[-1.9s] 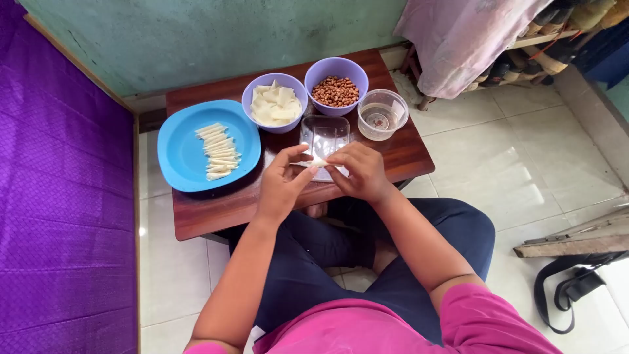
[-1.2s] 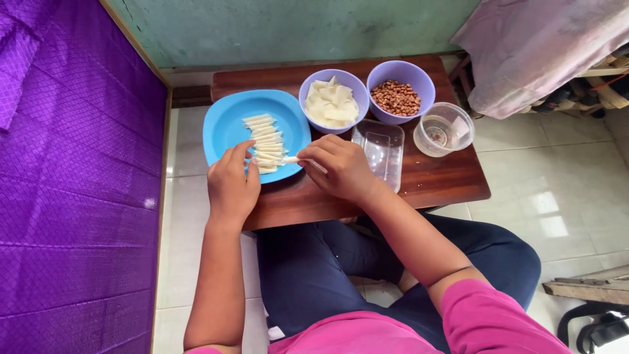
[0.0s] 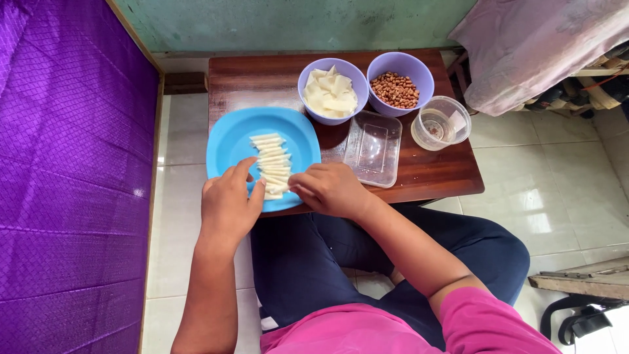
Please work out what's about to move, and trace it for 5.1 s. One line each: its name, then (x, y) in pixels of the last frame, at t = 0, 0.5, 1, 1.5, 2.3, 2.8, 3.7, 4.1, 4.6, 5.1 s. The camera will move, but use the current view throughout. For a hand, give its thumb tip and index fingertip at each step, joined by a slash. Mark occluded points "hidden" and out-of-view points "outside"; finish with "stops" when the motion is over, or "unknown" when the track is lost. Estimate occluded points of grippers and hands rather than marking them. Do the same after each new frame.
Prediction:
small white rolled wrapper: (284, 169) (273, 143) (269, 142) (265, 140) (266, 140) (267, 139) (262, 135) (264, 136) stops
left hand: (259, 183)/(255, 162) (254, 157)/(253, 134) (254, 143)/(254, 129) (254, 140)/(256, 134) (256, 141)/(259, 135) (255, 137)/(259, 134) (249, 137)/(258, 129) (250, 140)/(258, 131) (251, 139)/(258, 131) (256, 141)/(260, 133)
right hand: (296, 186)/(295, 184) (282, 138)/(281, 137) (276, 129)/(271, 128) (277, 132)/(278, 134) (284, 138)/(280, 139) stops

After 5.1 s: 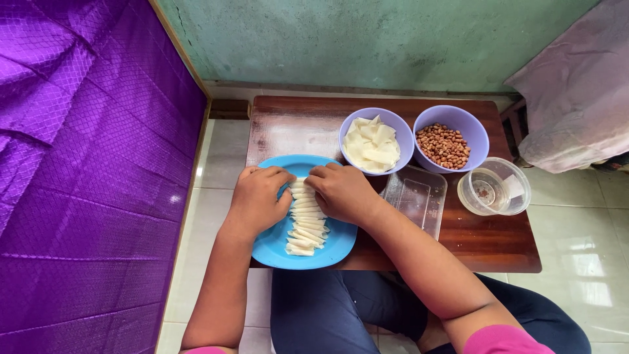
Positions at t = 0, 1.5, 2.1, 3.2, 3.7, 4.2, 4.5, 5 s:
small white rolled wrapper: (300, 182) (293, 165) stops
blue plastic plate: (303, 211) (293, 201) (304, 201) stops
left hand: (287, 188)/(293, 180) (309, 249)/(294, 209) (430, 303)/(415, 229) (429, 266)/(416, 209) (430, 266)/(419, 215) (432, 263)/(424, 209) (429, 262)/(425, 205) (434, 263)/(422, 213)
right hand: (319, 188)/(312, 184) (347, 248)/(340, 219) (418, 264)/(444, 221) (422, 255)/(432, 211) (424, 254)/(435, 208) (426, 255)/(437, 208) (425, 253)/(430, 214) (428, 254)/(435, 212)

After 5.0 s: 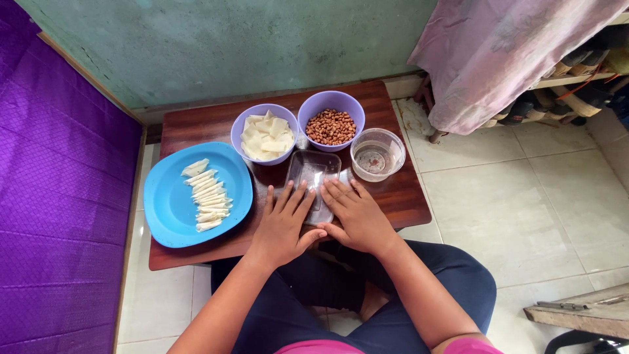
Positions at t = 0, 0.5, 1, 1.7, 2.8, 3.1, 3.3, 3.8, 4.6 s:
thin white square wrapper sheet: hidden hidden hidden (262, 136) (253, 143) (265, 182) (280, 186) (304, 197) (301, 202)
left hand: (327, 234)/(312, 192) (257, 168)/(262, 151) (266, 161)/(264, 142) (267, 152)/(256, 141) (253, 149)/(245, 133) (272, 180)/(261, 176) (281, 188)/(273, 187) (299, 196)/(300, 195) (299, 202)/(296, 203)
right hand: (319, 227)/(319, 189) (285, 161)/(283, 151) (271, 138)/(269, 130) (265, 142)/(266, 134) (265, 132)/(255, 124) (260, 174)/(249, 150) (289, 198)/(282, 173) (301, 208)/(301, 183) (302, 210)/(298, 194)

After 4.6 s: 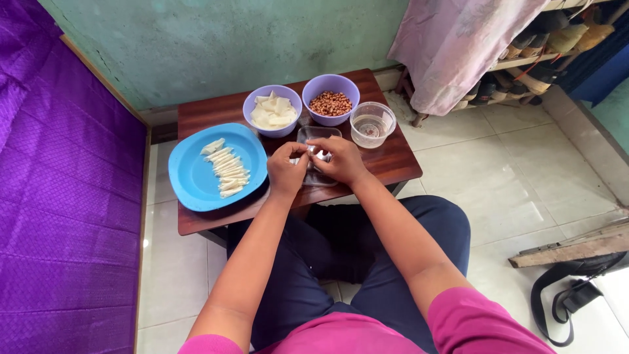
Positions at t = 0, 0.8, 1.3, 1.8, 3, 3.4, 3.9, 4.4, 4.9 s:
thin white square wrapper sheet: (311, 151) (319, 146) (330, 149) (331, 142) (333, 140) (332, 142) (330, 147) stops
left hand: (309, 153)/(307, 151) (315, 146)/(315, 144) (322, 152)/(320, 144) (324, 142)/(323, 138) (320, 149)/(320, 139) stops
right hand: (312, 158)/(308, 143) (320, 149)/(316, 134) (332, 141)/(330, 133) (335, 144)/(333, 125) (341, 140)/(339, 122) (338, 142)/(339, 123) (337, 143)/(339, 129) (337, 143)/(338, 131) (336, 146)/(336, 135)

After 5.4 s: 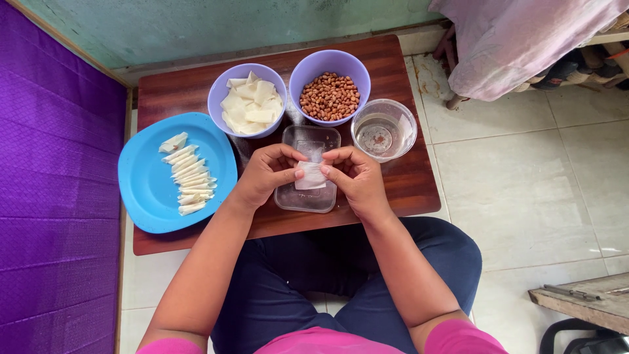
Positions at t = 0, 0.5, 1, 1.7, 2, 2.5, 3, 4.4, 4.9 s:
thin white square wrapper sheet: (311, 175) (311, 171) (310, 175) (311, 175) (311, 175) (311, 171) (312, 161) stops
left hand: (307, 176)/(304, 160) (308, 177)/(306, 160) (315, 185)/(312, 174) (314, 181)/(312, 174) (315, 181)/(313, 175) (313, 176)/(313, 168) (310, 169)/(308, 162) (311, 180)/(310, 167) (311, 180)/(311, 167)

